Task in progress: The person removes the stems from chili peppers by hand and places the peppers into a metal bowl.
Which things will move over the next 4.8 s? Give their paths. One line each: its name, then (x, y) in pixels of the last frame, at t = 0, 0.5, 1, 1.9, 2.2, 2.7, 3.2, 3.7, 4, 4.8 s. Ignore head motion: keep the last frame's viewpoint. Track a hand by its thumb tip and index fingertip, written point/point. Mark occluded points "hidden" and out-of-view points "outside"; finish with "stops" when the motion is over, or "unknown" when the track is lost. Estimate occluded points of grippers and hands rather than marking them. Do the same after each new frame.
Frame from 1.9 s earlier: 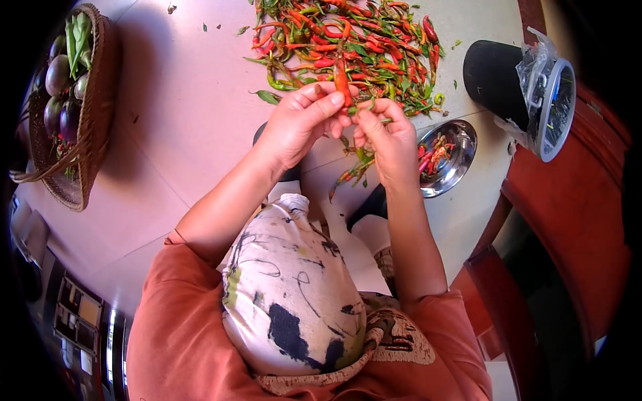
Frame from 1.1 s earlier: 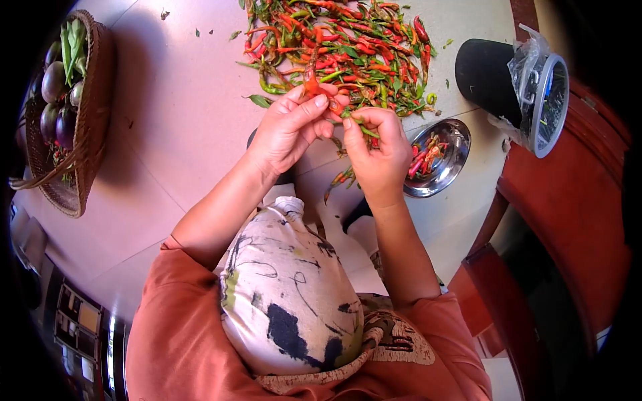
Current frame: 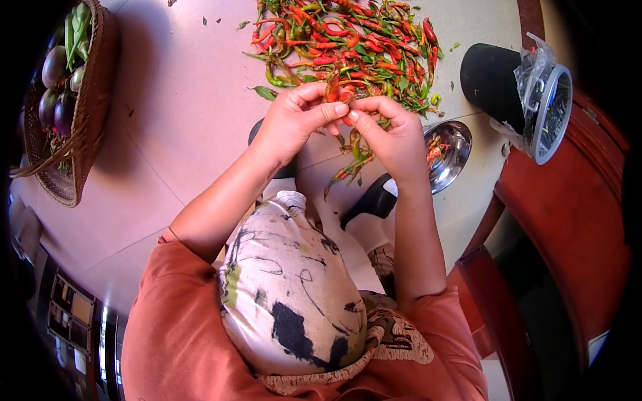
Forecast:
thick red-orange chili pepper: (339, 96) (327, 91) (325, 92) (333, 112) (345, 126) (323, 111) (327, 115) (325, 116) (338, 117) (366, 123)
left hand: (342, 103)/(346, 99) (336, 102)/(340, 100) (325, 94)/(341, 94) (329, 119)/(333, 110) (343, 135)/(347, 147) (328, 112)/(329, 106) (331, 120)/(327, 120) (316, 107)/(334, 107) (326, 111)/(345, 102) (350, 118)/(366, 113)
right hand: (355, 116)/(353, 107) (355, 107)/(354, 107) (365, 98)/(358, 87) (429, 98)/(426, 91) (365, 98)/(357, 89) (346, 111)/(343, 108) (337, 124)/(342, 118) (567, 124)/(560, 106) (580, 145)/(574, 138) (364, 131)/(372, 120)

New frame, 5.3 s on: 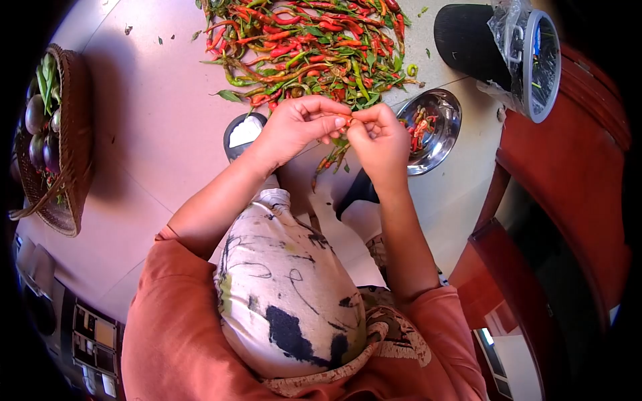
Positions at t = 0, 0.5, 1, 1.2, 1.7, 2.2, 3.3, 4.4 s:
thick red-orange chili pepper: (345, 120) (404, 163) hidden hidden hidden hidden hidden hidden
small red chili pepper with green cap: hidden hidden hidden hidden (347, 90) (307, 86) (295, 91) (273, 132)
left hand: (340, 121)/(347, 113) (407, 160)/(410, 158) (364, 152)/(363, 155) (302, 130)/(305, 136) (302, 77)/(308, 73) (294, 82)/(298, 80) (279, 88)/(284, 83) (270, 125)/(276, 127)
right hand: (351, 123)/(355, 121) (570, 86)/(574, 82) (337, 75)/(332, 63) (316, 63)/(317, 54) (344, 68)/(333, 73) (319, 91)/(312, 86) (321, 88)/(317, 91) (281, 125)/(281, 130)

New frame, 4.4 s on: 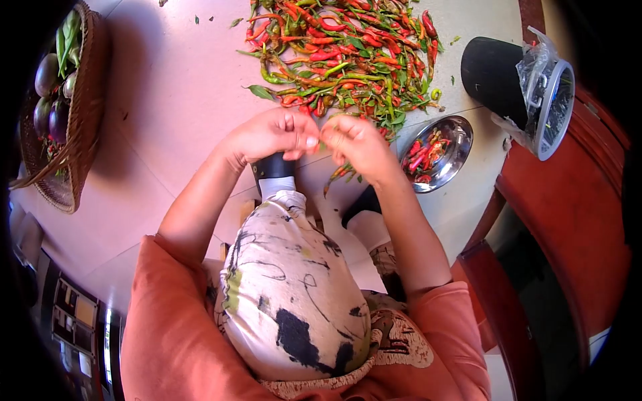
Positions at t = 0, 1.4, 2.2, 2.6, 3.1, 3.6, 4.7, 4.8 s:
small red chili pepper with green cap: (314, 138) (280, 93) (272, 94) (274, 98) (273, 84) (293, 107) (251, 103) (257, 103)
long orange-green chili pepper: hidden (311, 85) (277, 79) (285, 82) (309, 59) (351, 94) hidden hidden
left hand: (313, 131)/(318, 134) (313, 87)/(320, 79) (303, 80)/(312, 72) (308, 85)/(316, 75) (301, 76)/(322, 82) (320, 110)/(320, 103) (280, 101)/(298, 90) (279, 100)/(287, 99)
right hand: (323, 134)/(321, 138) (356, 93)/(353, 82) (338, 100)/(339, 92) (327, 105)/(324, 103) (373, 85)/(358, 75) (340, 94)/(340, 91) (580, 105)/(595, 109) (571, 83)/(579, 77)

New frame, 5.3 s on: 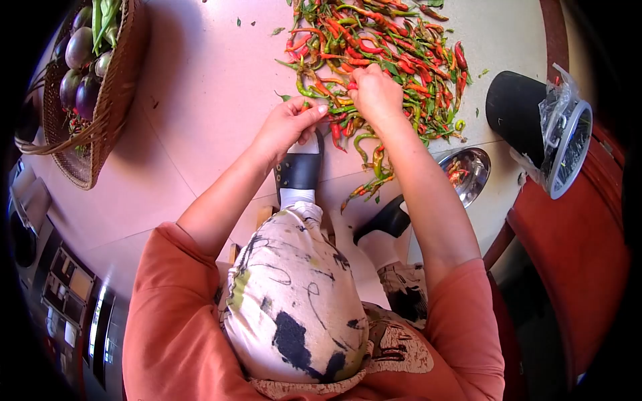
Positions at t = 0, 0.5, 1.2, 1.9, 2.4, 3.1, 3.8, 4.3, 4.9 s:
small red chili pepper with green cap: (306, 107) (306, 104) (315, 103) (321, 105) (311, 99) (327, 119) (334, 82) (340, 57) (341, 96)
blemished red chili pepper: (353, 86) (349, 87) (347, 94) (346, 96) (350, 97) (349, 121) hidden hidden hidden
glossy red chili pepper: (358, 62) (358, 62) (358, 62) (358, 62) (358, 62) (358, 62) (369, 70) (377, 74) (357, 89)
left hand: (325, 109)/(321, 114) (326, 100)/(327, 105) (339, 96)/(340, 91) (346, 100)/(347, 95) (336, 88)/(342, 78) (357, 122)/(359, 124) (372, 76)/(362, 74) (367, 62)/(374, 64) (370, 93)/(370, 80)
right hand: (358, 87)/(361, 78) (356, 91)/(356, 79) (358, 102)/(361, 95) (354, 103)/(359, 101) (395, 105)/(391, 104) (362, 115)/(361, 121) (423, 104)/(416, 100) (406, 101)/(398, 94) (383, 105)/(380, 99)

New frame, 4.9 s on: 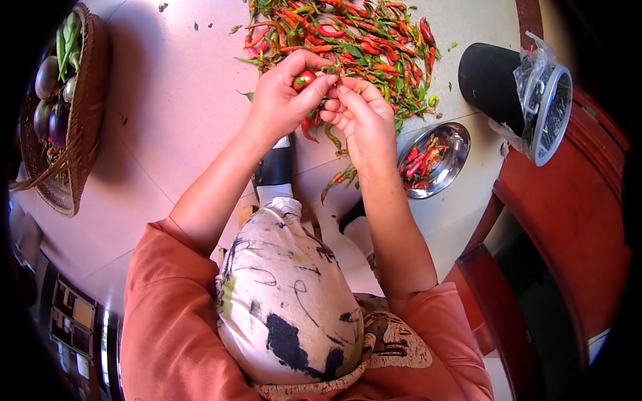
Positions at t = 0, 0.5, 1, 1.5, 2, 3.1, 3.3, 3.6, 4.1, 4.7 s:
small red chili pepper with green cap: (299, 84) (295, 98) (291, 96) (305, 112) hidden (293, 83) (294, 85) (294, 93) (348, 139) (441, 151)
glossy red chili pepper: (315, 75) (325, 92) (328, 98) (318, 112) hidden hidden hidden hidden hidden hidden
small reddish chili pepper: hidden hidden hidden hidden (341, 58) (343, 93) (339, 96) (318, 101) hidden hidden
left hand: (329, 77)/(328, 65) (324, 92)/(329, 78) (321, 89)/(329, 85) (337, 122)/(335, 119) (350, 69)/(343, 60) (331, 82)/(332, 87) (333, 81)/(334, 92) (321, 86)/(323, 99) (346, 106)/(360, 121) (401, 156)/(407, 136)
right hand: (344, 88)/(342, 83) (344, 97)/(343, 94) (365, 85)/(358, 79) (353, 112)/(350, 114) (580, 114)/(600, 125) (361, 94)/(359, 85) (349, 103)/(349, 94) (567, 119)/(572, 120) (400, 101)/(391, 94) (459, 152)/(449, 138)

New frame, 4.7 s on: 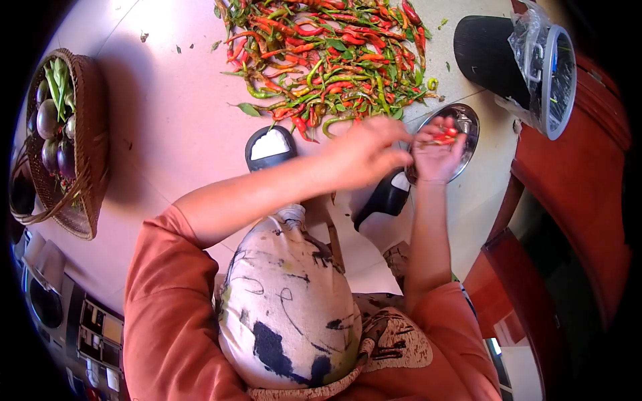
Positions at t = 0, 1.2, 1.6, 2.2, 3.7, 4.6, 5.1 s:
light green chili pepper: (313, 72) (311, 87) hidden hidden hidden (282, 141) (293, 190)
slender red chili pepper with green stem: hidden (352, 74) (342, 84) (337, 101) hidden hidden hidden
left hand: (394, 147)/(399, 125) (318, 83)/(318, 69) (323, 86)/(320, 66) (327, 107)/(330, 91) (291, 109)/(291, 100) (271, 122)/(280, 129) (300, 168)/(299, 172)
right hand: (465, 134)/(451, 120) (359, 74)/(358, 69) (359, 89)/(357, 77) (356, 100)/(351, 95) (339, 105)/(334, 96) (311, 117)/(304, 108) (312, 166)/(309, 161)

